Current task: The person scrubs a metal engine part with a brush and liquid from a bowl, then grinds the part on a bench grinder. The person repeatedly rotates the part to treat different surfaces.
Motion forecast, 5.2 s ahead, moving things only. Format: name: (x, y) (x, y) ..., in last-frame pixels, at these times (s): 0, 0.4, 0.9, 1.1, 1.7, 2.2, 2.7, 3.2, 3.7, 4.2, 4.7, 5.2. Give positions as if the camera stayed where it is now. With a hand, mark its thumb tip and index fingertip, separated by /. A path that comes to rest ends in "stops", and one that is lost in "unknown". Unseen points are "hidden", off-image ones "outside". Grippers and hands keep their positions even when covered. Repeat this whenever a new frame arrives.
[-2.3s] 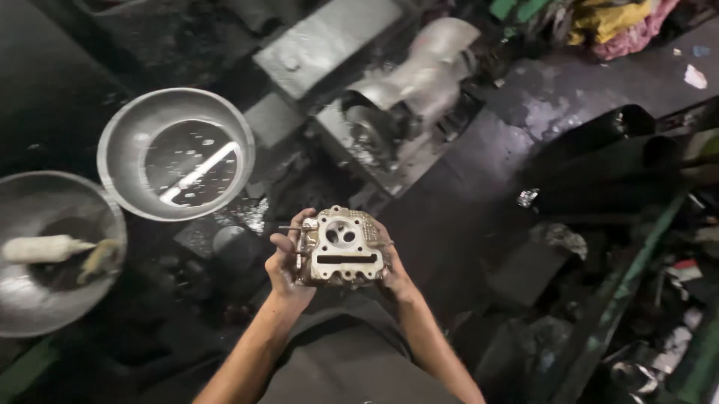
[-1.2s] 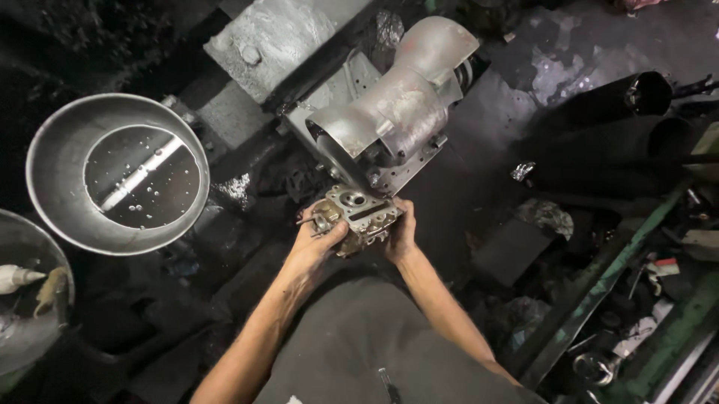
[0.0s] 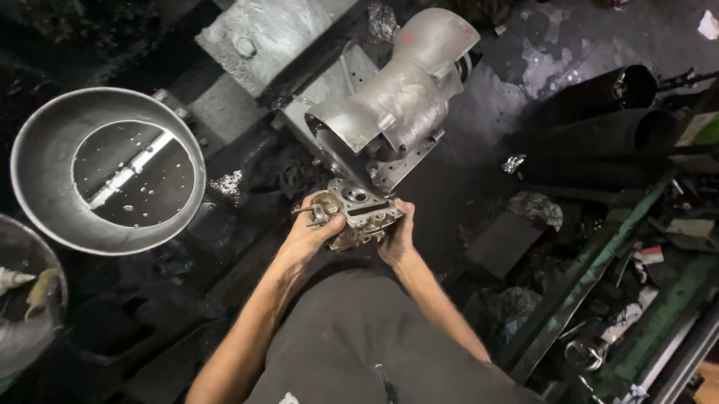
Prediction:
metal engine cylinder head: (355, 214) (349, 214) (411, 240) (405, 226) (403, 211) (406, 237) (374, 224) (347, 218) (357, 217) (384, 272) (366, 235) (368, 216)
left hand: (344, 217)/(333, 194) (341, 218)/(327, 191) (379, 245)/(381, 210) (381, 222)/(392, 202) (381, 206)/(420, 182) (388, 247)/(395, 201) (363, 241)/(349, 203) (341, 249)/(325, 206) (353, 247)/(337, 201) (362, 209)/(389, 222) (342, 222)/(351, 205) (353, 203)/(352, 195)
right hand: (401, 188)/(373, 187) (398, 190)/(372, 188) (451, 257)/(436, 210) (428, 247)/(439, 200) (408, 234)/(424, 194) (430, 264)/(444, 214) (421, 210)/(391, 203) (401, 195)/(368, 189) (413, 196)/(386, 194) (431, 281)/(410, 235) (398, 217)/(381, 204) (395, 190)/(373, 191)

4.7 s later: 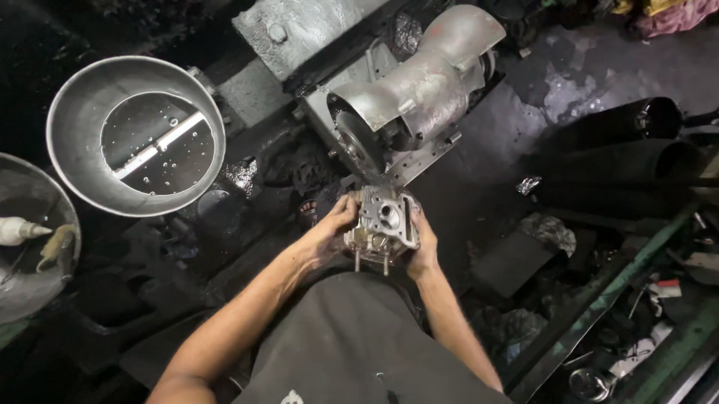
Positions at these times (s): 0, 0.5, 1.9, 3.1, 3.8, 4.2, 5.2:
metal engine cylinder head: (381, 224) (384, 207) (393, 207) (387, 216) (426, 233) (387, 213) (394, 220)
left hand: (359, 207)/(369, 195) (372, 189)/(370, 185) (373, 199)/(373, 184) (384, 198)/(370, 185) (397, 279)/(397, 189) (383, 218)/(365, 186) (384, 250)/(373, 190)
right hand: (414, 209)/(398, 197) (412, 184)/(391, 184) (440, 178)/(396, 178) (418, 210)/(394, 203) (468, 236)/(447, 195) (419, 205)/(399, 201) (427, 212)/(406, 193)

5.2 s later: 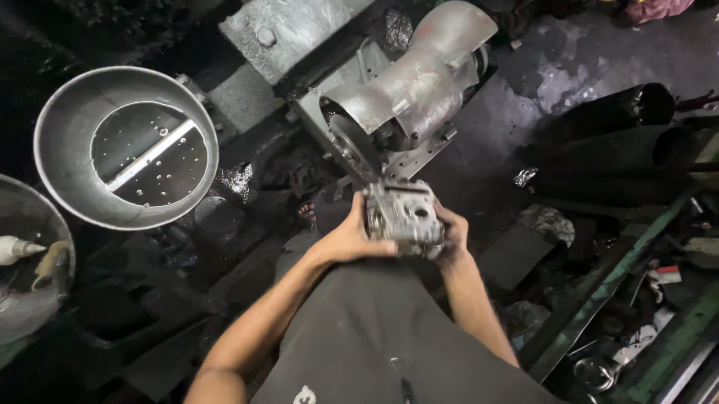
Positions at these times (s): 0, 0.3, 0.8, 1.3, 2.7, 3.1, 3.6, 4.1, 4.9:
metal engine cylinder head: (403, 218) (415, 238) (402, 204) (404, 201) (374, 199) (392, 218) (402, 227) (380, 205) (440, 254)
left hand: (395, 249)/(379, 188) (398, 286)/(392, 207) (400, 216)/(376, 187) (403, 209)/(375, 174) (379, 194)/(353, 179) (395, 227)/(363, 187) (396, 261)/(377, 198) (374, 192)/(362, 175) (401, 298)/(416, 209)
right hand: (437, 208)/(413, 189) (453, 229)/(428, 196) (435, 184)/(410, 181) (433, 177)/(414, 177) (410, 191)/(382, 188) (434, 217)/(404, 196) (449, 243)/(419, 200) (421, 199)/(394, 193) (482, 287)/(468, 217)

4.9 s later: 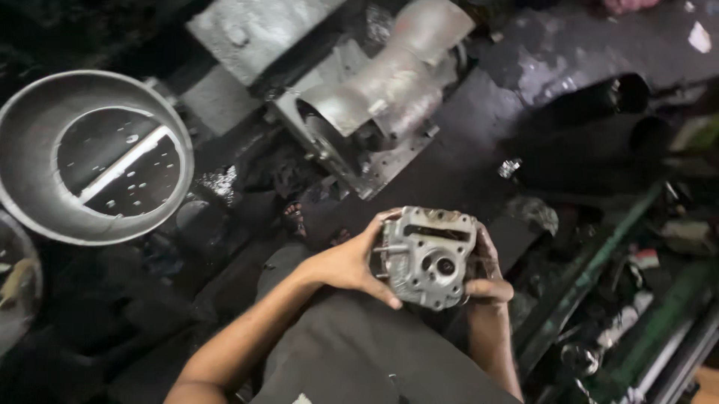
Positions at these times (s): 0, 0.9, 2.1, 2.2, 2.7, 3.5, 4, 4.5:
metal engine cylinder head: (429, 257) (394, 196) (329, 210) (333, 212) (359, 221) (392, 234) (393, 217) (368, 227)
left hand: (392, 303)/(404, 212) (379, 195)/(393, 181) (326, 230)/(298, 187) (329, 232)/(304, 190) (354, 227)/(334, 191) (385, 227)/(393, 214) (379, 203)/(395, 189) (365, 222)/(369, 205)
right hand: (472, 288)/(457, 218) (399, 225)/(411, 172) (368, 199)/(341, 194) (375, 207)/(349, 197) (397, 220)/(370, 207) (425, 265)/(450, 211) (393, 245)/(413, 192) (384, 248)/(394, 200)

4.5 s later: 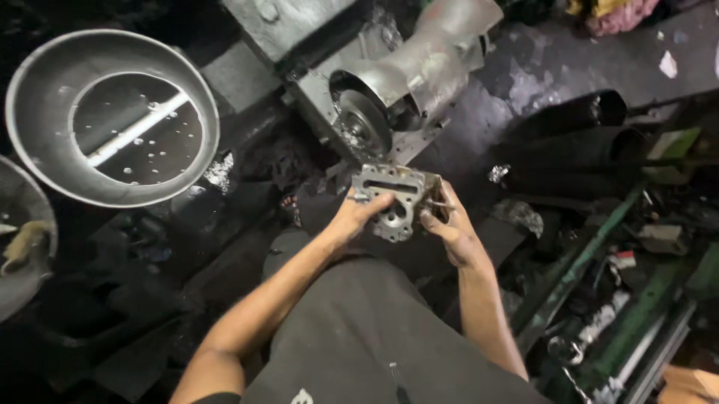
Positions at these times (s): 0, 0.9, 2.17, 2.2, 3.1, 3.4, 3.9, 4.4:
metal engine cylinder head: (395, 201) (412, 195) (382, 205) (381, 208) (355, 192) (392, 206) (336, 238) (305, 209)
left hand: (391, 196)/(392, 183) (406, 178)/(419, 170) (372, 209)/(358, 180) (367, 215)/(349, 182) (345, 191)/(334, 161) (376, 242)/(370, 174) (330, 192)/(367, 191) (257, 210)/(277, 187)
right hand: (417, 216)/(421, 175) (437, 191)/(439, 180) (417, 186)/(404, 183) (414, 185)/(400, 183) (383, 174)/(365, 181) (425, 184)/(402, 176) (379, 197)/(351, 204) (352, 194)/(327, 188)

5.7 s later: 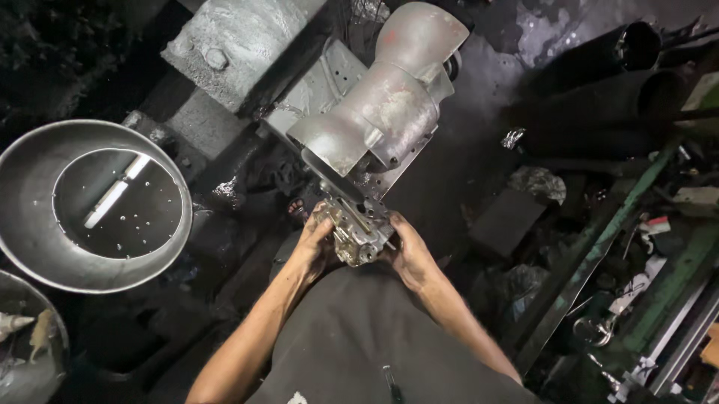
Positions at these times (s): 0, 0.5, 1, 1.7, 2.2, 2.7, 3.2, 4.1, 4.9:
metal engine cylinder head: (358, 230) (413, 241) (441, 241) (345, 245) (325, 221) (336, 217) (377, 224) (408, 262) (347, 225)
left hand: (333, 217)/(337, 198) (401, 227)/(401, 198) (398, 261)/(427, 203) (284, 235)/(335, 231) (317, 229)/(312, 201) (325, 217)/(323, 196) (363, 222)/(365, 207) (382, 282)/(387, 227) (323, 221)/(323, 205)
right hand: (393, 217)/(374, 214) (453, 242)/(435, 228) (462, 290)/(467, 270) (375, 266)/(348, 207) (356, 229)/(343, 194) (363, 227)/(357, 195) (395, 237)/(398, 206) (444, 243)/(412, 232) (376, 203)/(349, 204)

